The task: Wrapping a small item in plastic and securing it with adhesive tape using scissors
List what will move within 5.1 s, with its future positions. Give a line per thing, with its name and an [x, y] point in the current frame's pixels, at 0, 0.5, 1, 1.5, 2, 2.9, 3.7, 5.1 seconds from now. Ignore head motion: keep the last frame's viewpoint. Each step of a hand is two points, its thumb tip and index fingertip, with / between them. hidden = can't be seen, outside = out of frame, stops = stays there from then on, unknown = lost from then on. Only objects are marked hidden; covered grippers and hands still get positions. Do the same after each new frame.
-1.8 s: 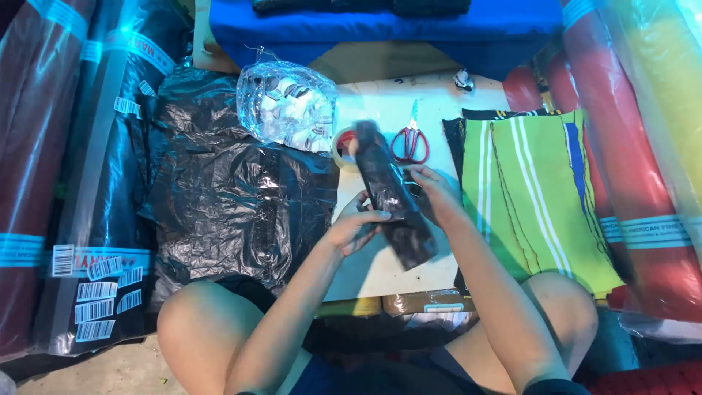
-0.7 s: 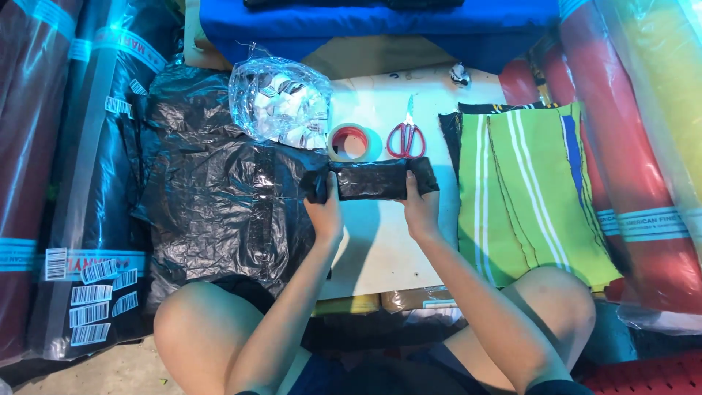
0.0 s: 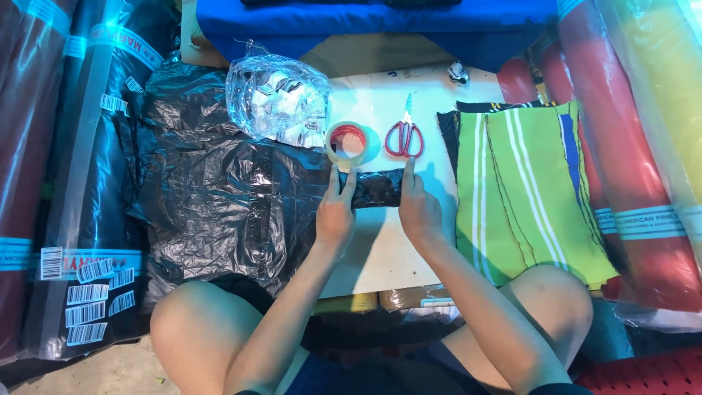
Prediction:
black plastic-wrapped package: [376, 189] [376, 191] [380, 197] [378, 196] [384, 212] [381, 215] [384, 216] [377, 211]
left hand: [344, 198]/[356, 169] [336, 191]/[323, 170] [333, 201]/[333, 203] [368, 201]/[359, 178] [370, 196]/[367, 174] [364, 175]/[360, 162] [371, 170]/[355, 160] [365, 172]/[368, 170]
right hand: [411, 186]/[410, 159] [413, 177]/[424, 166] [412, 175]/[430, 157] [406, 176]/[420, 156] [390, 184]/[377, 172] [384, 165]/[391, 158] [380, 171]/[388, 167] [382, 242]/[377, 176]

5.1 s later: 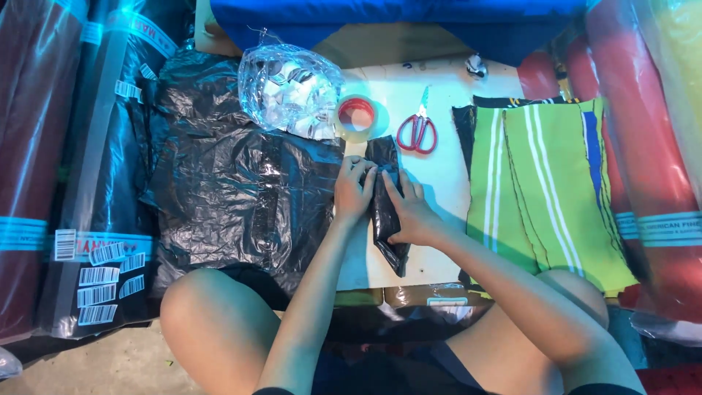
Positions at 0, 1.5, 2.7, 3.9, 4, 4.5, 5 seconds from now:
black plastic-wrapped package: [384, 208] [389, 219] [390, 223] [389, 226] [388, 225] [391, 217] [393, 215]
left hand: [374, 168]/[376, 167] [382, 172]/[379, 160] [387, 174]/[383, 160] [376, 170]/[373, 150] [377, 169]/[377, 152] [374, 163]/[365, 144] [378, 173]/[363, 151]
right hand: [388, 240]/[385, 173] [390, 164]/[394, 161] [392, 165]/[395, 160] [392, 161]/[381, 158] [390, 162]/[381, 160] [388, 154]/[390, 151] [384, 155]/[385, 149]

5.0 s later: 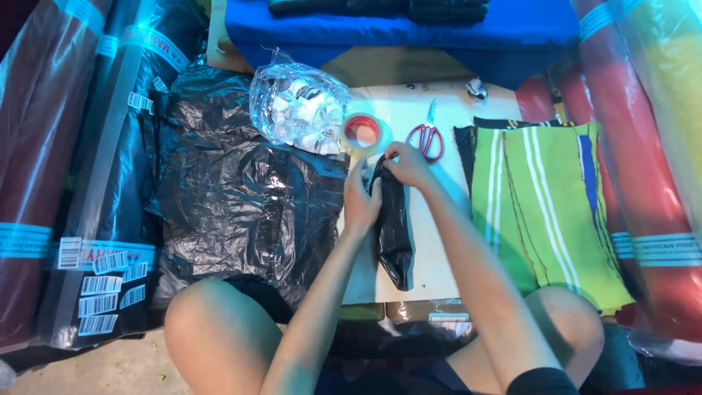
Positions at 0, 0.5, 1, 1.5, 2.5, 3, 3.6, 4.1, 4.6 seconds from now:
black plastic-wrapped package: [393, 223] [387, 221] [389, 231] [389, 224] [390, 228] [390, 234] [396, 225] [398, 214] [384, 191]
left hand: [378, 181]/[364, 160] [376, 180]/[374, 171] [369, 199]/[370, 176] [371, 195]/[359, 176] [381, 201]/[377, 182] [375, 202]/[373, 186] [364, 193]/[372, 189] [370, 196]/[369, 185] [349, 178]/[350, 173]
right hand: [384, 164]/[385, 159] [386, 164]/[382, 160] [382, 198]/[379, 191] [396, 180]/[389, 178] [389, 182]/[388, 174] [393, 184]/[382, 186] [381, 199]/[384, 187] [384, 200]/[381, 183] [396, 191]/[409, 203]

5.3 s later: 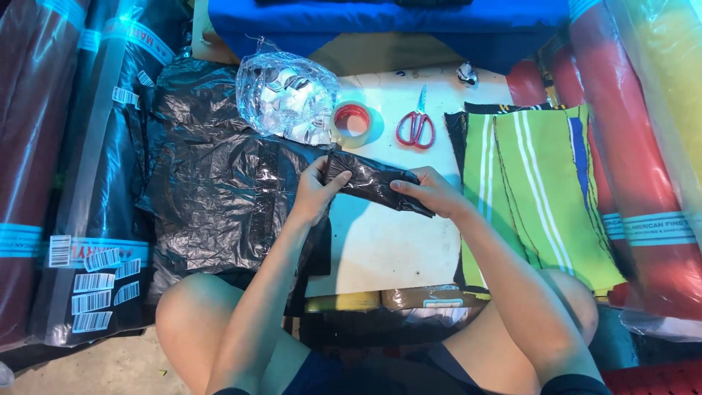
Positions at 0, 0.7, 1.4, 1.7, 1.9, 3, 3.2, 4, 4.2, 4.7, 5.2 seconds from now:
black plastic-wrapped package: [376, 182] [389, 205] [376, 181] [374, 175] [373, 170] [389, 166] [389, 166] [375, 179] [376, 181] [370, 178] [378, 173]
left hand: [348, 171]/[343, 163] [379, 194]/[371, 173] [356, 177]/[337, 155] [353, 177]/[335, 169] [336, 174]/[341, 163] [352, 174]/[349, 165] [348, 174]/[344, 167] [336, 170]/[346, 175] [343, 170]/[347, 173] [367, 185]/[355, 191] [373, 179]/[370, 154]
right hand: [394, 184]/[397, 195] [388, 183]/[385, 165] [392, 202]/[388, 180] [397, 182]/[387, 168] [402, 172]/[389, 163] [424, 156]/[424, 158] [439, 155]/[441, 155] [375, 195]/[372, 174] [376, 193]/[375, 174] [377, 193]/[372, 175] [376, 201]/[376, 175]

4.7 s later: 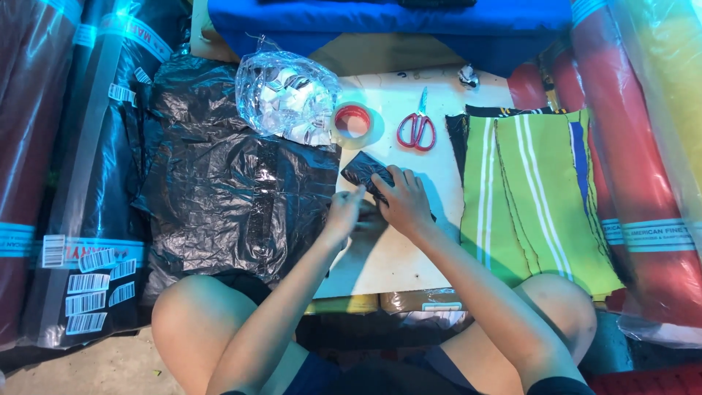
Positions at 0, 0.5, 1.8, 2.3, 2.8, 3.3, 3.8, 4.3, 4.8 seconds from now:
black plastic-wrapped package: [378, 182] [386, 181] [396, 201] stops
clear tape roll with red core: [351, 124] [351, 124] [359, 123] [361, 120] [380, 177] [379, 179] [370, 182] [371, 169] [378, 150]
left hand: [370, 186]/[357, 192] [377, 180]/[374, 155] [365, 147]/[361, 128] [360, 147]/[361, 141] [371, 212]/[380, 198] [361, 190]/[346, 161] [381, 200]/[351, 157] [388, 198]/[356, 141] [381, 170]/[349, 121]
right hand: [379, 194]/[375, 176] [378, 202]/[379, 176] [419, 185]/[423, 180] [408, 171]/[407, 164] [406, 181]/[397, 180] [401, 189]/[391, 190] [394, 194]/[382, 198] [396, 180]/[387, 185] [398, 159]/[383, 159]

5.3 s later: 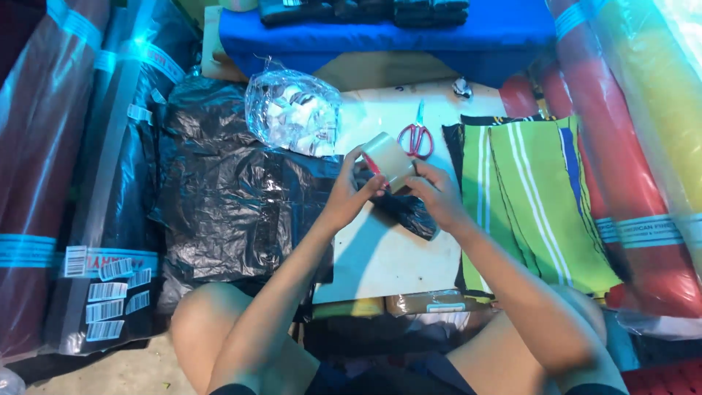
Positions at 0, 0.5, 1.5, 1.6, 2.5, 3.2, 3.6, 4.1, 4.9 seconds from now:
left hand: [380, 177]/[365, 144] [366, 170]/[359, 146] [390, 185]/[363, 146] [390, 180]/[366, 141] [388, 179]/[365, 152] [372, 179]/[364, 156] [373, 185]/[362, 159] [372, 179]/[366, 159] [373, 179]/[369, 177]
right hand: [411, 175]/[399, 174] [403, 178]/[390, 182] [402, 176]/[391, 182] [403, 178]/[392, 182] [396, 174]/[389, 159] [395, 177]/[393, 165] [392, 177]/[392, 165] [395, 174]/[397, 162] [392, 178]/[394, 169]

